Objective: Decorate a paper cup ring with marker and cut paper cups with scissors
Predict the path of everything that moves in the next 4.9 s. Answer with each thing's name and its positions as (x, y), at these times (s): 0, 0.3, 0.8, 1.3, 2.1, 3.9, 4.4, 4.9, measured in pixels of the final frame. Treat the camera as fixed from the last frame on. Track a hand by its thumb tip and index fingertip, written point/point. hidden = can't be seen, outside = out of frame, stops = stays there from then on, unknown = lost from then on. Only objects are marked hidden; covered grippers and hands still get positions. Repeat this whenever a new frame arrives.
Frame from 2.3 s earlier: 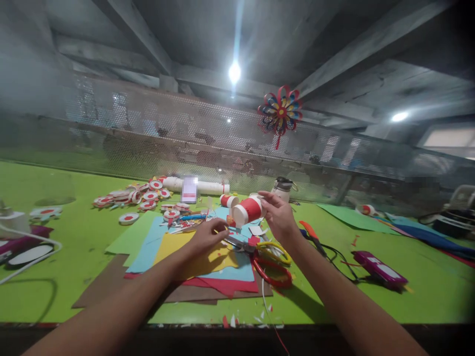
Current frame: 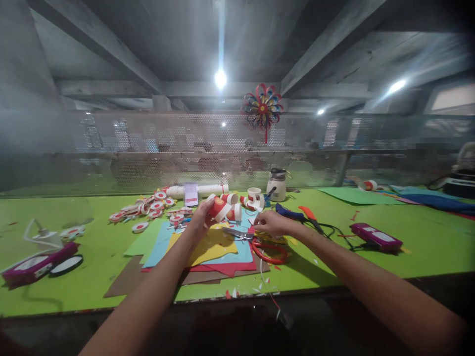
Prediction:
red and white paper cup: (217, 209) (217, 209) (204, 212) (194, 207) (200, 203) (225, 213) (227, 215) (211, 210)
large scissors with red and yellow handles: (253, 239) (251, 238) (249, 238) (249, 220) (250, 221) (247, 228) (248, 228) (271, 208)
left hand: (215, 200)/(217, 201) (212, 199)/(216, 201) (200, 199)/(205, 201) (185, 195)/(193, 198) (196, 196)/(202, 196) (220, 206)/(234, 206) (223, 207)/(235, 209) (204, 199)/(212, 201)
right hand: (253, 227)/(253, 224) (261, 243)/(258, 236) (254, 243)/(252, 236) (244, 227)/(241, 220) (240, 222)/(244, 216) (241, 218)/(242, 216) (241, 216)/(242, 213) (259, 197)/(259, 195)

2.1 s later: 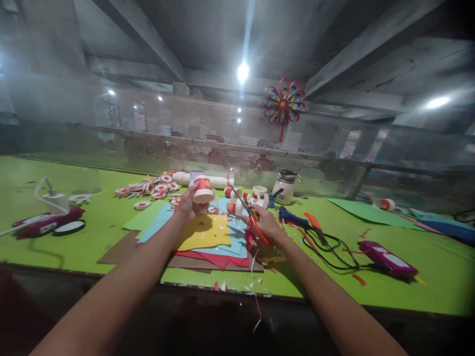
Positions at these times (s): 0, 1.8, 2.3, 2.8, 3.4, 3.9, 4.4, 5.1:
red and white paper cup: (203, 190) (226, 204) (228, 206) (213, 198) (201, 185) (204, 184) (212, 187) (214, 189)
large scissors with red and yellow handles: (251, 217) (247, 223) (247, 223) (275, 207) (243, 223) (244, 224) (247, 222) (247, 221)
left hand: (200, 183)/(206, 184) (222, 195)/(236, 198) (225, 197)/(237, 202) (208, 187)/(215, 190) (195, 180)/(200, 178) (202, 182)/(204, 179) (213, 187)/(213, 180) (215, 188)/(213, 181)
right hand: (240, 216)/(245, 211) (241, 212)/(243, 210) (242, 210)/(244, 207) (264, 194)/(265, 192) (235, 222)/(237, 217) (235, 226)/(236, 219) (236, 220)/(237, 226) (237, 218)/(239, 229)

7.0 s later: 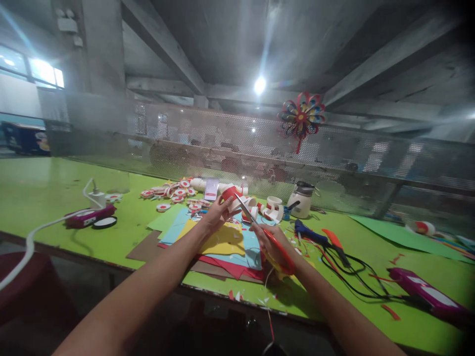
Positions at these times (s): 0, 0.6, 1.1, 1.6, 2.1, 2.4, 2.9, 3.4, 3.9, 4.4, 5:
red and white paper cup: (231, 199) (232, 198) (232, 199) (234, 200) (232, 204) (228, 203) (224, 208) (224, 193) (230, 193) (236, 189) (236, 189)
left hand: (235, 197)/(234, 192) (235, 198)/(235, 193) (236, 199)/(236, 192) (237, 200)/(237, 194) (230, 196)/(235, 196) (228, 201)/(233, 194) (222, 207)/(227, 200) (225, 200)/(221, 185) (231, 201)/(226, 186) (234, 201)/(231, 186) (233, 200)/(231, 184)
right hand: (253, 226)/(258, 241) (253, 227)/(256, 240) (255, 226)/(253, 240) (255, 226)/(253, 241) (252, 227)/(254, 243) (253, 231)/(258, 248) (253, 238)/(263, 249) (252, 229)/(261, 242) (253, 229)/(262, 241) (266, 222)/(255, 236) (270, 213)/(255, 235)

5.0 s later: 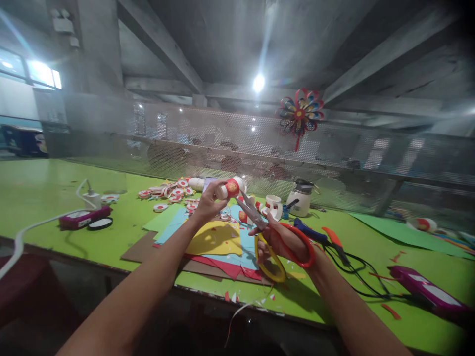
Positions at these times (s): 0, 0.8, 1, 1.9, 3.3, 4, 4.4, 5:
red and white paper cup: (232, 188) (229, 193) (228, 194) (230, 199) (234, 198) (237, 200) stops
left hand: (229, 199)/(227, 182) (230, 198)/(225, 186) (229, 196)/(226, 187) (230, 198)/(229, 192) (235, 205)/(231, 198) (237, 209)/(231, 199) (231, 202)/(230, 198) (233, 204)/(231, 198)
right hand: (267, 212)/(251, 235) (259, 217)/(250, 236) (261, 216)/(250, 236) (247, 234)/(253, 238) (259, 229)/(261, 218) (262, 230)/(258, 219) (256, 232)/(257, 226) (255, 233)/(257, 229)

